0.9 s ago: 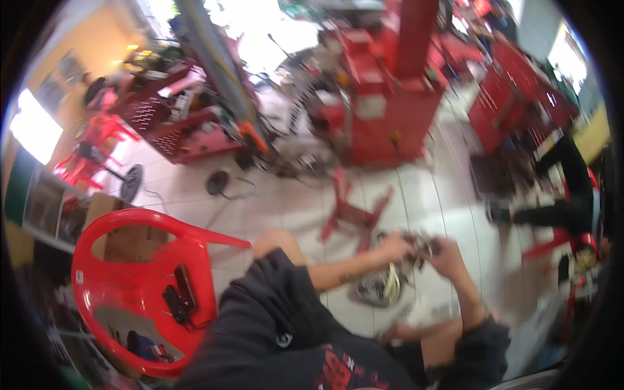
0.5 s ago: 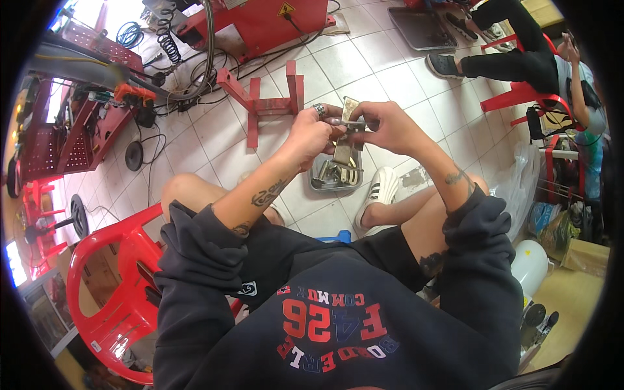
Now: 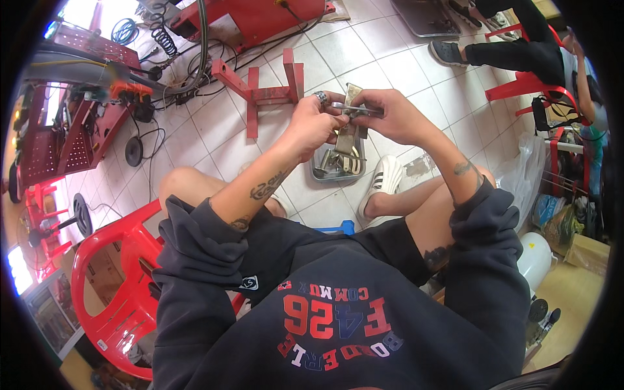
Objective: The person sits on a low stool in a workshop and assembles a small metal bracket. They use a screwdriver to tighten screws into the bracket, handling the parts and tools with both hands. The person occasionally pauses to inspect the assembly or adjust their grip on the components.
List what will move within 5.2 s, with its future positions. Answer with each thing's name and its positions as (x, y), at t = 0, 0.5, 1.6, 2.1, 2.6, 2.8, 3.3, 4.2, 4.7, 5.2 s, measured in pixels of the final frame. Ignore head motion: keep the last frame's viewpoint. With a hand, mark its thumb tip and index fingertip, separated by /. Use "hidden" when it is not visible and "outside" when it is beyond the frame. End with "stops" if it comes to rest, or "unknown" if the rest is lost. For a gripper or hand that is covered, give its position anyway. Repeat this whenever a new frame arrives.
metal bracket: (348, 122) (347, 113) (342, 114) (347, 127) (346, 123) (344, 120) (330, 132) (333, 137) stops
slim metal hand tool: (357, 110) (349, 108) (335, 108) (345, 117) (347, 111) (353, 104) (351, 108) (347, 102) hidden hidden
left hand: (346, 119)/(347, 105) (351, 124)/(351, 109) (337, 123)/(340, 111) (342, 124)/(344, 112) (345, 124)/(342, 111) (346, 122)/(344, 110) (332, 133)/(329, 127) (331, 98)/(331, 95) (209, 263)/(199, 252) (181, 302)/(187, 297)
right hand: (358, 122)/(355, 111) (357, 127)/(358, 109) (349, 123)/(352, 115) (355, 128)/(352, 116) (352, 120)/(362, 121) (350, 120)/(356, 118) (356, 120)/(362, 113) (351, 103)/(350, 102) (497, 134)/(485, 129) (424, 194)/(416, 197)

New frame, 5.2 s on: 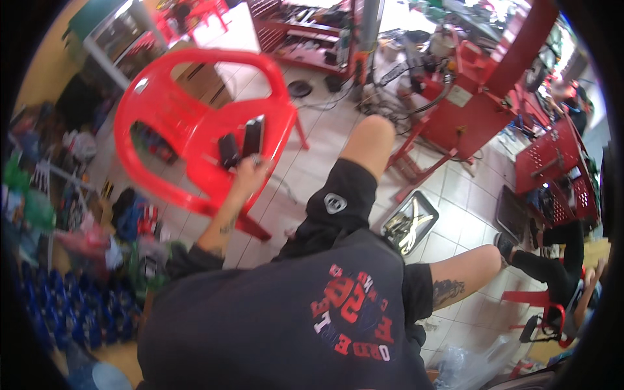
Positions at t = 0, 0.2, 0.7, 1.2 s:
smartphone: (253, 136) (253, 136) (248, 135) (411, 161)
left hand: (262, 161)/(262, 167) (239, 146)/(228, 147) (260, 134)/(246, 131) (423, 187)/(418, 140)
right hand: (428, 299)/(419, 299) (426, 296)/(417, 296) (426, 293)/(418, 293) (494, 280)/(492, 268)

